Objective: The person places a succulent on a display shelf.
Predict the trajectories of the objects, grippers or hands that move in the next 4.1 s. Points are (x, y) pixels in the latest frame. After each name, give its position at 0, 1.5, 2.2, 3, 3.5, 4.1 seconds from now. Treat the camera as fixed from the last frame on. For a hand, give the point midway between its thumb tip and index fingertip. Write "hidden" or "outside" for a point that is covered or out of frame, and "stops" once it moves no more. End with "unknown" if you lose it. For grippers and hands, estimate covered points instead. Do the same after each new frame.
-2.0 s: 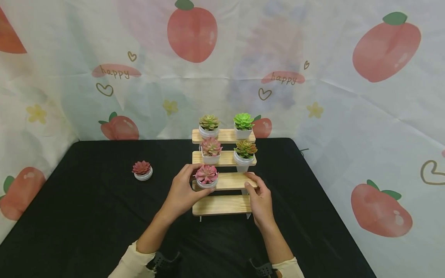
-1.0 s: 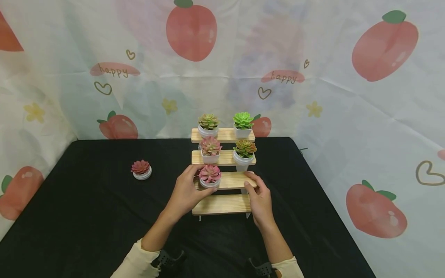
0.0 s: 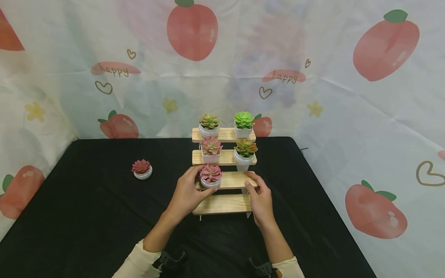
left hand: (221, 177) (209, 179) (178, 181) (150, 171) (149, 167) (150, 165)

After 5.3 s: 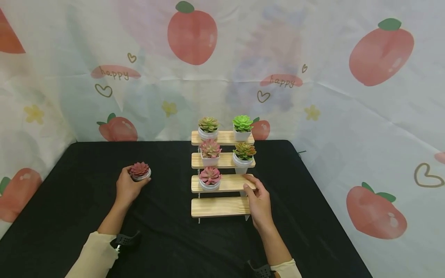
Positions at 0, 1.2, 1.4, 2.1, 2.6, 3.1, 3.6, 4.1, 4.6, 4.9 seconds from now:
dark red succulent in round white pot: (140, 171) (143, 173) (145, 175) (155, 180) (160, 183) (164, 186) (168, 188) (170, 190) (175, 195) (181, 198)
left hand: (149, 172) (153, 173) (155, 174) (165, 180) (171, 184) (174, 187) (179, 190) (181, 192) (187, 196) (192, 199)

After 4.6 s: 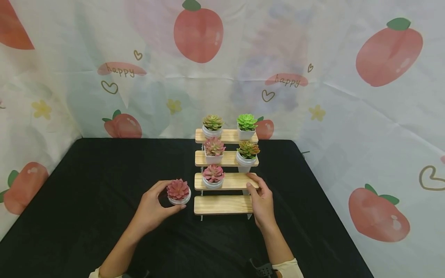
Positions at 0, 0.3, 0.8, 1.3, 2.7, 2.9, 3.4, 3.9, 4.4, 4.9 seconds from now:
dark red succulent in round white pot: (179, 192) (184, 195) (191, 198) (204, 200) (223, 205) (226, 205) (232, 202) (241, 197) (245, 187) (248, 183)
left hand: (190, 194) (195, 197) (202, 199) (215, 202) (234, 206) (236, 206) (244, 203) (250, 197) (255, 188) (257, 183)

